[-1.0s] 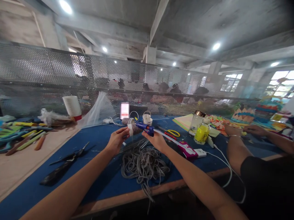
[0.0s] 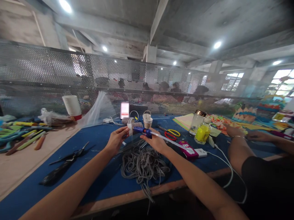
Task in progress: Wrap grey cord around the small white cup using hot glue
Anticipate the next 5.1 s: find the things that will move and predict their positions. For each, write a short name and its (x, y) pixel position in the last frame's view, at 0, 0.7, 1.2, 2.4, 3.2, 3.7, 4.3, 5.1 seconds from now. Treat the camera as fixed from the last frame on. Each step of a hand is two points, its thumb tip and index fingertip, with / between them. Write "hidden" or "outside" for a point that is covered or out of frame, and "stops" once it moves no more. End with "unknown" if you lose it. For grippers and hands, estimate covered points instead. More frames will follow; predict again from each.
blue hot glue gun: (144, 131) (144, 132) (144, 132) (144, 133) (143, 134) (144, 132) (162, 120) (168, 131)
right hand: (142, 137)/(143, 133) (141, 138)/(143, 133) (142, 138)/(143, 134) (141, 139)/(145, 137) (141, 139)/(145, 138) (142, 138)/(144, 137) (162, 124)/(164, 121) (168, 133)/(174, 130)

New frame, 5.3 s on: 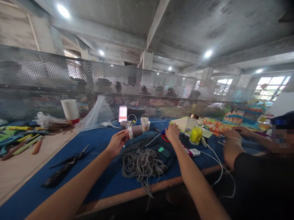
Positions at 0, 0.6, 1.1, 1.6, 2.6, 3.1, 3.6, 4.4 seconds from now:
small white cup wrapped in grey cord: (135, 131) (133, 129) (137, 134) (139, 138) stops
left hand: (129, 132)/(129, 130) (127, 131)/(127, 129) (133, 134)/(134, 133) (136, 136)/(138, 135) (137, 137)/(138, 136) stops
right hand: (167, 129)/(169, 126) (132, 146)/(131, 145) (140, 135)/(139, 135) (141, 132)/(140, 133) (142, 131)/(142, 132) stops

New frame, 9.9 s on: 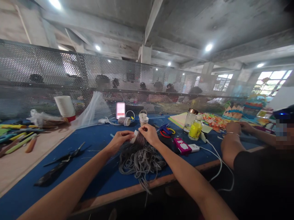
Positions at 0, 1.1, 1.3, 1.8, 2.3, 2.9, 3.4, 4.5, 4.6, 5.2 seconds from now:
small white cup wrapped in grey cord: (137, 137) (138, 135) (136, 133) (135, 131) (134, 132) (133, 128) stops
blue hot glue gun: (164, 128) (164, 128) (164, 128) (164, 128) (164, 128) (163, 128) (163, 129) (164, 122) (164, 120) (160, 116)
left hand: (134, 136)/(136, 135) (133, 133)/(135, 132) (131, 132)/(132, 131) (127, 129)/(130, 130) (129, 130)/(130, 130) (127, 128)/(128, 129) (127, 130)/(128, 130) (125, 128)/(126, 128) (125, 128)/(126, 128) (127, 129)/(128, 129)
right hand: (140, 129)/(140, 131) (144, 123)/(141, 127) (139, 128)/(139, 126) (135, 136)/(137, 125) (137, 131)/(137, 129) (157, 124)/(157, 123) (164, 131)/(167, 127) (167, 126)/(169, 123) (167, 124)/(169, 121) (158, 121)/(157, 118)

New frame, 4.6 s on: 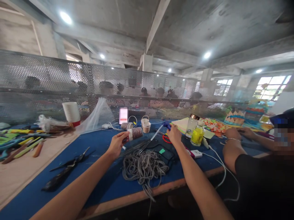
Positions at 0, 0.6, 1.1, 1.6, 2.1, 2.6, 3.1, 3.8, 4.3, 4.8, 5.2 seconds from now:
blue hot glue gun: (167, 125) (162, 121) (152, 127) (148, 132) (146, 136) stops
right hand: (169, 129)/(171, 126) (161, 126)/(160, 123) (150, 132)/(149, 131) (147, 137)/(145, 136) (144, 141)/(146, 141) stops

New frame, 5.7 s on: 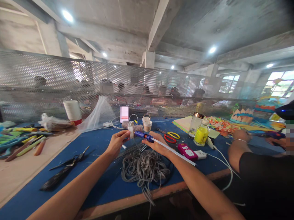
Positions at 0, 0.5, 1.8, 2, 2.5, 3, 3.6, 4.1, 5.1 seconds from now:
blue hot glue gun: (145, 136) (145, 136) (145, 138) (145, 138) (145, 138) (145, 138) (145, 136) (153, 127) (166, 133)
right hand: (144, 142)/(148, 142) (144, 142)/(148, 142) (143, 143)/(149, 143) (143, 143)/(149, 143) (143, 143)/(149, 144) (143, 143)/(149, 143) (144, 141)/(148, 142) (151, 132)/(152, 131) (168, 136)/(171, 133)

